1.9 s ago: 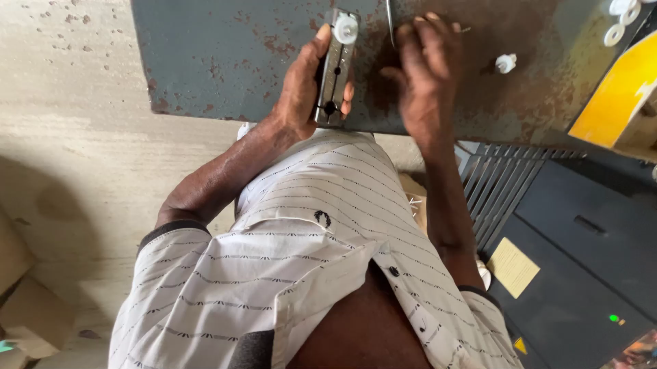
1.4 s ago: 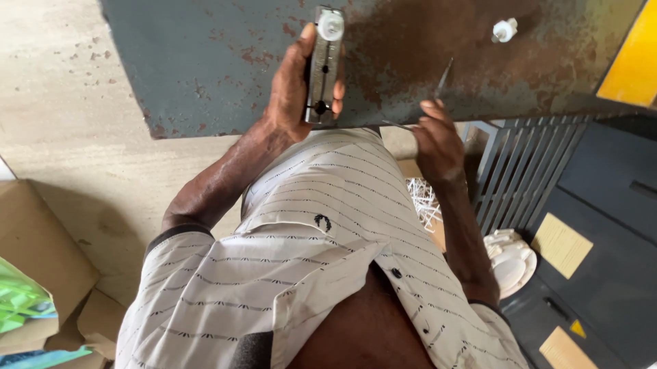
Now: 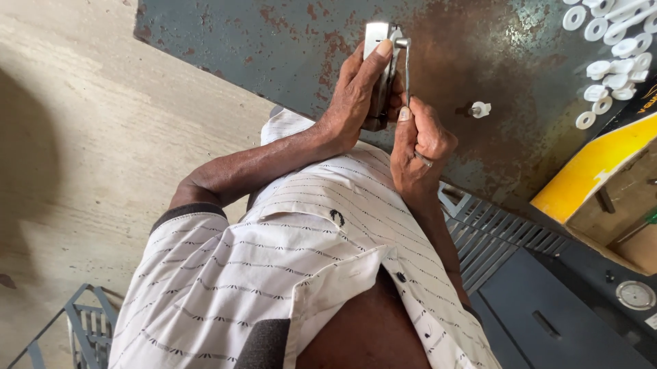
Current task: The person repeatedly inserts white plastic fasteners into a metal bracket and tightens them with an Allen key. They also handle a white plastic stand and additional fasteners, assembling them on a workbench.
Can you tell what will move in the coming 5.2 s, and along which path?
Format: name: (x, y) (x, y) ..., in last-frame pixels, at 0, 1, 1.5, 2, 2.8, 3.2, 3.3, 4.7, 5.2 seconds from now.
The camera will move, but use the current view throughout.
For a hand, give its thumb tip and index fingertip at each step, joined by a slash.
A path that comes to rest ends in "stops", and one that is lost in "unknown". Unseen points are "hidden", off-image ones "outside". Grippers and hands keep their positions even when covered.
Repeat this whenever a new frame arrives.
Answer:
metal bracket with holes: (380, 76) (393, 81) (401, 79) (413, 65) (425, 103) (437, 90) (437, 89) (448, 56) (449, 61)
silver Allen key: (408, 90) (420, 100) (427, 102) (418, 116) (421, 132) (425, 124) (424, 122) (475, 101) (494, 47)
white plastic fastener: (396, 41) (410, 52) (423, 56) (433, 58) (434, 104) (442, 95) (442, 93) (444, 75) (447, 74)
short metal pin: (404, 43) (420, 52) (432, 59) (439, 62) (439, 107) (445, 98) (446, 96) (442, 82) (447, 83)
left hand: (383, 47)/(393, 60) (402, 64)/(403, 61) (413, 74)/(409, 41) (426, 73)/(414, 47) (436, 126)/(437, 79) (443, 109)/(439, 74) (438, 115)/(438, 76) (456, 82)/(438, 43) (459, 77)/(444, 46)
right hand: (404, 111)/(400, 99) (421, 110)/(406, 121) (425, 116)/(419, 116) (394, 125)/(407, 120) (426, 132)/(417, 144) (439, 121)/(419, 136) (423, 136)/(412, 133) (500, 123)/(503, 133) (503, 95)/(507, 82)

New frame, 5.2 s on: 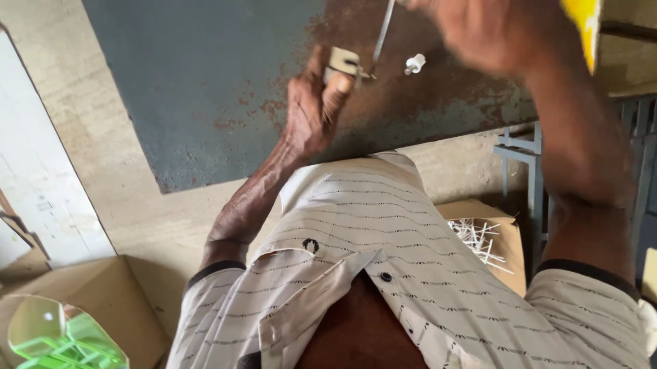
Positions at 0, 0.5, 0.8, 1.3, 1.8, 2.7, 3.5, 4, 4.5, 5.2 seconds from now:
metal bracket with holes: (342, 68) (330, 40) (360, 73) (344, 34) (339, 63) (372, 70) (287, 55) (312, 69) (318, 66) (332, 61)
silver Allen key: (386, 23) (370, 24) (409, 22) (404, 27) (367, 86) (430, 41) (419, 14) (442, 22) stops
white plastic fastener: (359, 73) (351, 47) (378, 83) (357, 46) (347, 45) (398, 86) (355, 40) (358, 38) (382, 54) (379, 96)
short metal pin: (369, 77) (363, 52) (390, 86) (371, 49) (362, 47) (413, 85) (368, 46) (369, 44) hidden hidden
left hand: (344, 78)/(342, 56) (337, 53)/(333, 28) (358, 75)/(349, 43) (342, 51)/(340, 32) (339, 41)/(347, 48) (364, 69)/(364, 57) (321, 60)/(300, 48) (341, 84)/(307, 61) (373, 66)/(383, 31) (373, 99)/(383, 76)
right hand: (426, 49)/(422, 36) (397, 60)/(400, 60) (415, 46)/(422, 52) (404, 81)/(405, 70) (400, 115)/(406, 114) (442, 58)/(448, 65) (451, 22)/(445, 27) (373, 50)/(381, 42) (392, 52)/(392, 47) (393, 98)/(384, 104)

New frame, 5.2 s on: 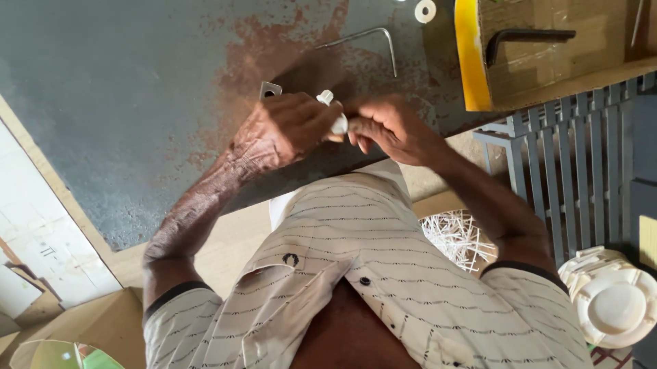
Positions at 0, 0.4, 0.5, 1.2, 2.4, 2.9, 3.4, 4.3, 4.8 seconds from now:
metal bracket with holes: (269, 96) (269, 96) (269, 96) (269, 96) (269, 96) (269, 96) (269, 96) (213, 168) (230, 165)
white plastic fastener: (339, 125) (358, 165) (359, 161) (361, 150) (351, 145) hidden hidden hidden hidden
white plastic fastener: (325, 97) (325, 97) (325, 97) (325, 97) (325, 97) (325, 97) (325, 97) (291, 133) (293, 134)
left hand: (334, 129)/(337, 107) (351, 175)/(348, 143) (354, 159)/(347, 136) (350, 135)/(352, 126) (355, 130)/(342, 135) unknown
right hand: (349, 126)/(345, 131) (367, 171)/(366, 173) (371, 162)/(366, 160) (358, 150)/(361, 149) (375, 127)/(394, 122) unknown

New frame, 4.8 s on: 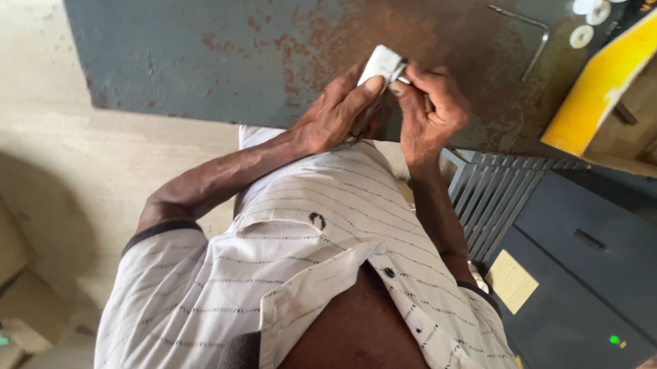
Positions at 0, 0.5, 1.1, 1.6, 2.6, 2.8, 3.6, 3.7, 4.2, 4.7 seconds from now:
metal bracket with holes: (374, 87) (324, 95) (265, 115) (256, 109) (252, 80) (254, 76) (338, 75) (381, 80) (507, 115) (584, 90)
silver Allen key: (530, 22) (511, 31) (409, 79) (328, 90) (322, 93) (328, 95) (354, 107) (360, 111) (444, 31) outside
white plastic fastener: (398, 73) (348, 55) (312, 53) (303, 44) (310, 35) (317, 34) (358, 47) (377, 58) (404, 82) (438, 45)
left hand: (374, 76)/(372, 56) (331, 42)/(355, 65) (309, 36)/(351, 84) (308, 38)/(345, 59) (326, 40)/(325, 34) (331, 43)/(319, 29) (357, 62)/(331, 19) (367, 73)/(342, 21) (374, 82)/(355, 45) (406, 42)/outside
right hand: (389, 79)/(404, 67) (519, 45)/(519, 39) (434, 79)/(434, 71) (366, 84)/(374, 87) (348, 124)/(346, 90) (349, 128)/(351, 92) (339, 133)/(356, 120) (335, 139)/(345, 133) (459, 17)/(459, 31) outside

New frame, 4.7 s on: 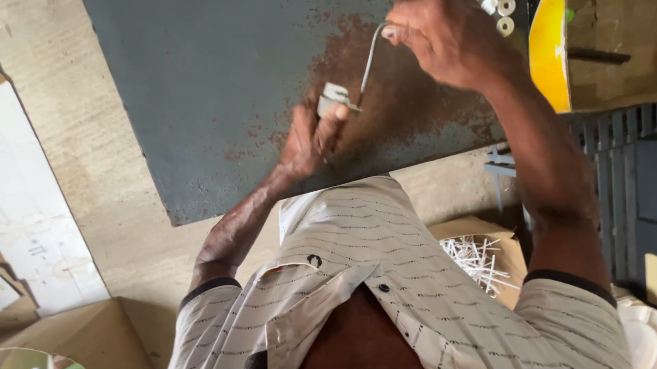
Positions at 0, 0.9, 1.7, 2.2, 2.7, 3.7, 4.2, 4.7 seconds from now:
metal bracket with holes: (332, 105) (311, 100) (326, 85) (310, 123) (318, 140) (342, 144) stops
silver Allen key: (370, 57) hidden (349, 120) (406, 85) (409, 86) (386, 80) stops
white plastic fastener: (349, 105) (334, 86) (353, 84) (345, 111) (345, 111) (323, 123) stops
left hand: (346, 110)/(334, 87) (331, 87)/(324, 97) (338, 84)/(341, 111) (296, 96)/(314, 110) (315, 109)/(320, 125) (326, 116)/(353, 130) (324, 114)/(357, 137) (319, 113)/(353, 123)
right hand: (382, 51)/(387, 60) (368, 120)/(363, 124) (402, 88)/(399, 96) (426, 88)/(423, 87) (426, 104)/(428, 102) (349, 126)/(357, 109) (363, 119)/(355, 116) (401, 87)/(412, 65)

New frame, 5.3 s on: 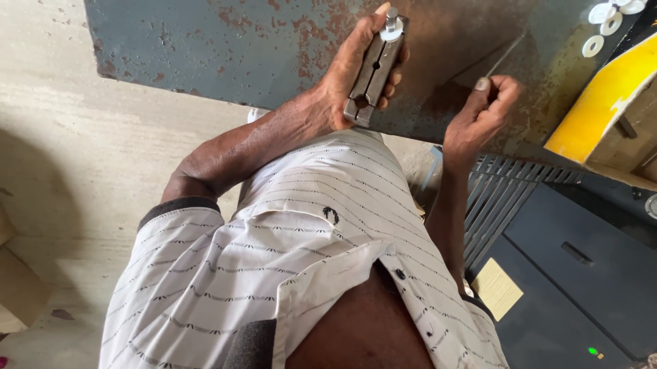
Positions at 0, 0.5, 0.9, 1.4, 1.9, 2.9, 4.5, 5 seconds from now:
metal bracket with holes: (375, 70) (378, 63) (372, 61) (374, 58) (376, 21) (399, 19) (377, 34) (386, 17)
silver Allen key: (497, 66) (426, 83) (383, 71) (395, 67) (384, 84) (405, 110) hidden (629, 23)
white plastic fastener: (391, 29) (384, 21) (371, 22) (381, 18) (392, 23) hidden hidden hidden
left hand: (369, 15)/(402, 56) (377, 12)/(389, 37) (376, 5)/(390, 33) (383, 14)/(386, 26) (394, 30)/outside (409, 25)/outside (403, 17)/outside outside
right hand: (484, 83)/(487, 79) (443, 114)/(434, 105) (412, 94)/(414, 90) (410, 92)/(410, 93) (367, 114)/(383, 113) (416, 127)/(413, 119) (528, 37)/(525, 40) (482, 61)/(492, 52)

